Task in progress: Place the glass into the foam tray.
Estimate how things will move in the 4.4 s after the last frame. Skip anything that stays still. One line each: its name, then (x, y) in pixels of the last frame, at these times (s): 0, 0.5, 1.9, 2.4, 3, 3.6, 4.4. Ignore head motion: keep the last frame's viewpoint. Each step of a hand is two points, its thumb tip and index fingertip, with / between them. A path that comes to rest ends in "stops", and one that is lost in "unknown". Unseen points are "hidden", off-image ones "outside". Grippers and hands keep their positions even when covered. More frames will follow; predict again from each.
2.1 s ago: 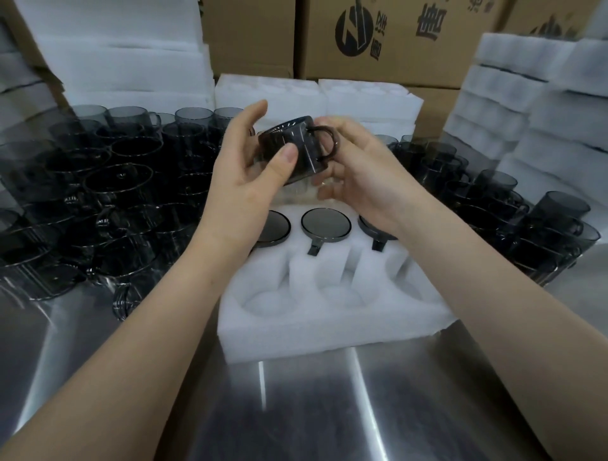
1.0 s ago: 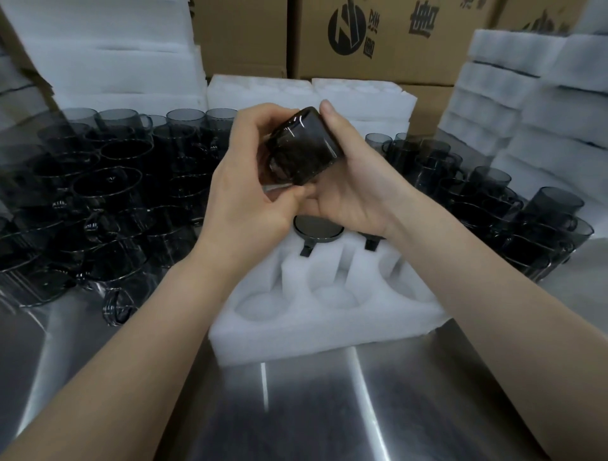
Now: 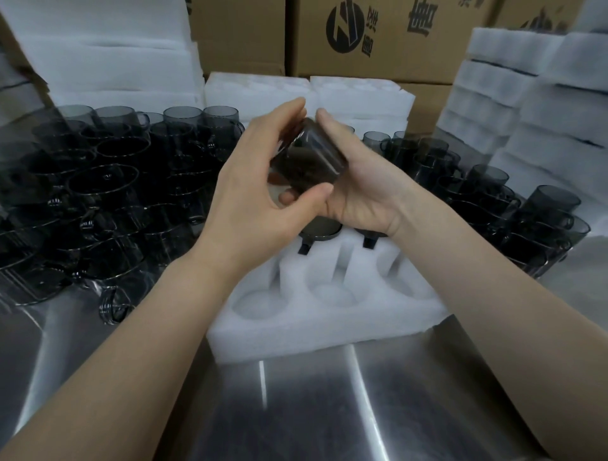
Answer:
smoky glass mug: (309, 157) (308, 165) (265, 271) (253, 289) (258, 286) stops
left hand: (325, 184)/(299, 111) (332, 192)/(302, 110) (199, 139)/(234, 150) (195, 142)/(232, 150) (238, 159)/(258, 165) (290, 204)/(292, 206) (301, 195)/(278, 149)
right hand: (308, 119)/(270, 143) (309, 120)/(281, 138) (263, 298)/(241, 254) (193, 283)/(221, 255) (335, 156)/(340, 173) (429, 203)/(425, 202) (295, 187)/(296, 147)

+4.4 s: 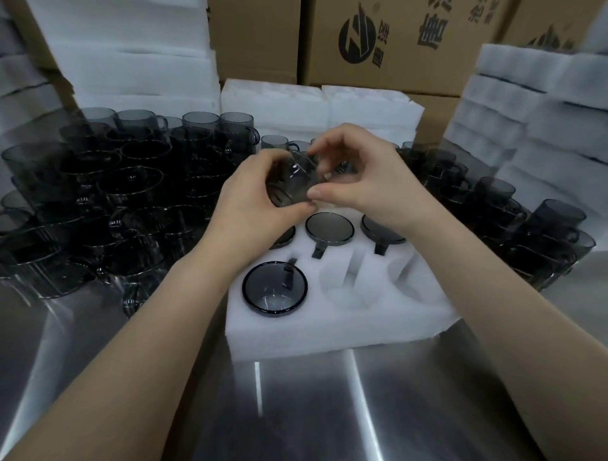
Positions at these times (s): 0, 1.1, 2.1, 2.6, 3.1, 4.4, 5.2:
smoky glass mug: (295, 178) (306, 175) (304, 170) (306, 167) (283, 162) (290, 165) (309, 174)
left hand: (316, 202)/(295, 157) (326, 203)/(316, 142) (323, 200)/(313, 140) (315, 192)/(306, 127) (314, 181)/(293, 140) (306, 191)/(276, 148) (318, 211)/(314, 151)
right hand: (311, 194)/(314, 156) (298, 182)/(315, 153) (303, 187)/(314, 146) (330, 151)/(314, 150) (320, 158)/(326, 187) (318, 156)/(308, 132) (329, 144)/(319, 149)

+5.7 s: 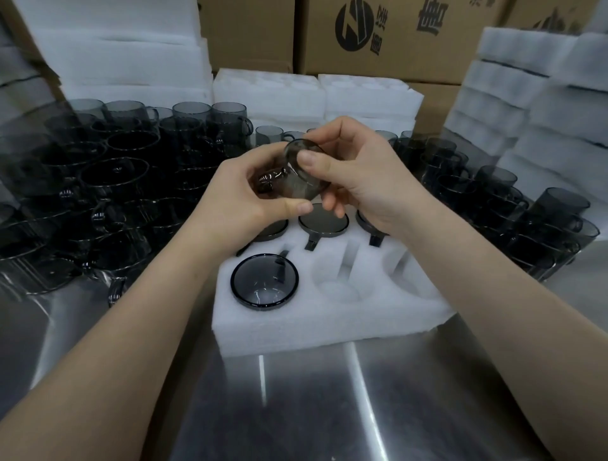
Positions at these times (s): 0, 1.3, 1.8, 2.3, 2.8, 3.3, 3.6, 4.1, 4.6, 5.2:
smoky glass mug: (299, 170) (301, 164) (304, 156) (299, 158) (307, 146) (314, 156) (319, 153) (307, 171) (315, 175) (296, 152)
left hand: (307, 207)/(308, 153) (330, 190)/(280, 158) (327, 181)/(270, 155) (317, 180)/(273, 156) (333, 191)/(287, 129) (332, 187)/(313, 121) (325, 193)/(303, 122) (326, 197)/(304, 109) (330, 217)/(318, 117) (285, 133)/(293, 120)
right hand: (299, 158)/(309, 148) (287, 145)/(288, 138) (326, 112)/(288, 119) (315, 120)/(283, 125) (329, 105)/(273, 138) (334, 113)/(299, 141) (327, 107)/(275, 147) (305, 139)/(283, 133) (317, 137)/(298, 122) (296, 175)/(296, 124)

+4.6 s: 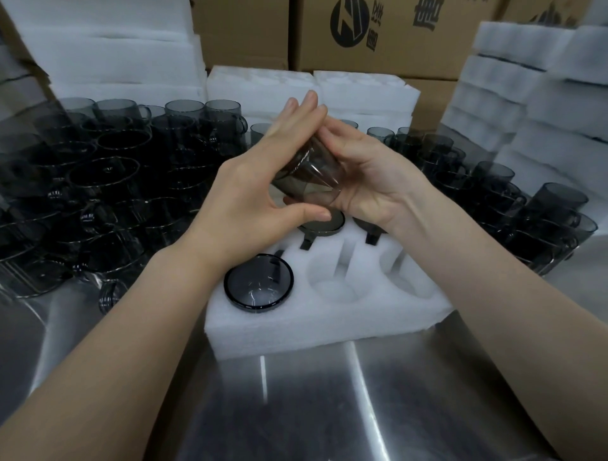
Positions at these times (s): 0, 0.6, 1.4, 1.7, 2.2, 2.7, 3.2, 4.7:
smoky glass mug: (310, 173) (289, 149) (346, 251) (342, 246) (341, 238) (322, 225) (325, 230) (320, 247)
white foam tray with six slots: (323, 277) (323, 277) (323, 277) (323, 277) (323, 277) (312, 246) stops
left hand: (325, 215)/(312, 113) (277, 130)/(286, 116) (288, 188)/(291, 196) (287, 192)/(288, 202) (307, 206)/(301, 210) (301, 185)/(298, 193) (300, 183)/(302, 184) (291, 185)/(296, 187)
right hand: (311, 133)/(291, 118) (290, 172)/(289, 120) (339, 275)/(312, 231) (335, 263)/(304, 228) (341, 250)/(304, 221) (311, 239)/(279, 210) (306, 253)/(284, 214) (356, 147)/(351, 151)

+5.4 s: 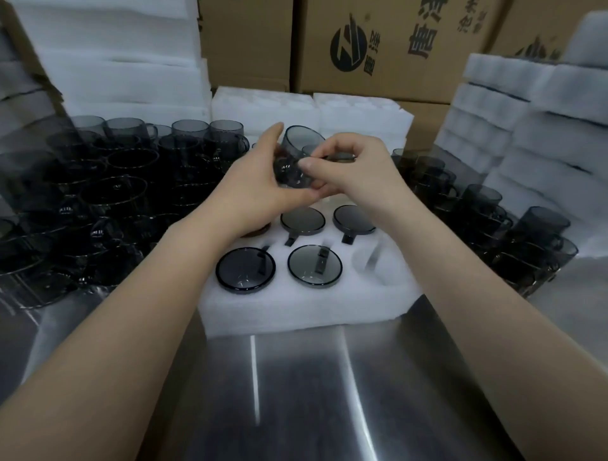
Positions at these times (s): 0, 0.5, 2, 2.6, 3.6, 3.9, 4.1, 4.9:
smoky glass mug: (300, 155) (305, 172) (276, 146) (294, 163) (300, 166) (303, 170) (294, 154) (281, 152)
left hand: (320, 192)/(291, 126) (320, 204)/(321, 157) (291, 159)/(259, 135) (306, 184)/(305, 154) (315, 187)/(315, 159) (320, 192)/(320, 165) (308, 167)/(298, 148) (282, 140)/(287, 157)
right hand: (301, 164)/(310, 162) (285, 171)/(311, 164) (297, 167)/(291, 136) (310, 158)/(308, 135) (305, 163)/(306, 150) (307, 158)/(313, 155) (314, 143)/(312, 134) (317, 143)/(301, 166)

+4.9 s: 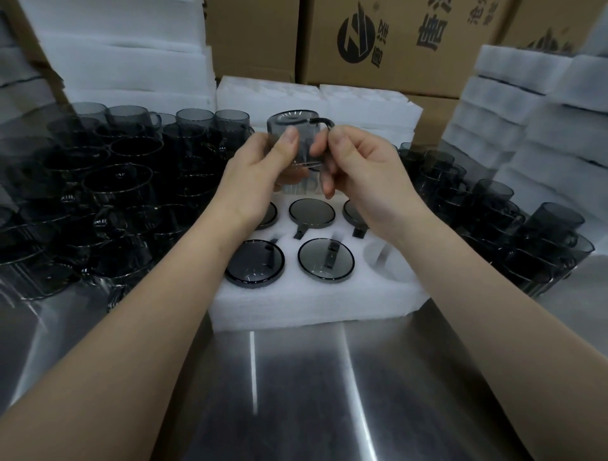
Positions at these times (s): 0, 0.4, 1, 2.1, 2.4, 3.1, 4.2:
smoky glass mug: (295, 139) (304, 136) (319, 153) (336, 159) (334, 156) (337, 168) (390, 216)
white foam tray with six slots: (317, 259) (317, 259) (317, 259) (317, 259) (317, 259) (317, 259) (316, 240)
left hand: (294, 128)/(297, 146) (306, 139)/(306, 135) (341, 183)/(331, 119) (343, 192)/(342, 121) (352, 194)/(338, 121) (352, 192)/(344, 113) (331, 282)/(339, 201)
right hand: (331, 131)/(313, 155) (351, 112)/(328, 152) (330, 131)/(313, 138) (341, 129)/(312, 140) (339, 123)/(296, 144) (339, 132)/(316, 136) (377, 234)/(369, 188)

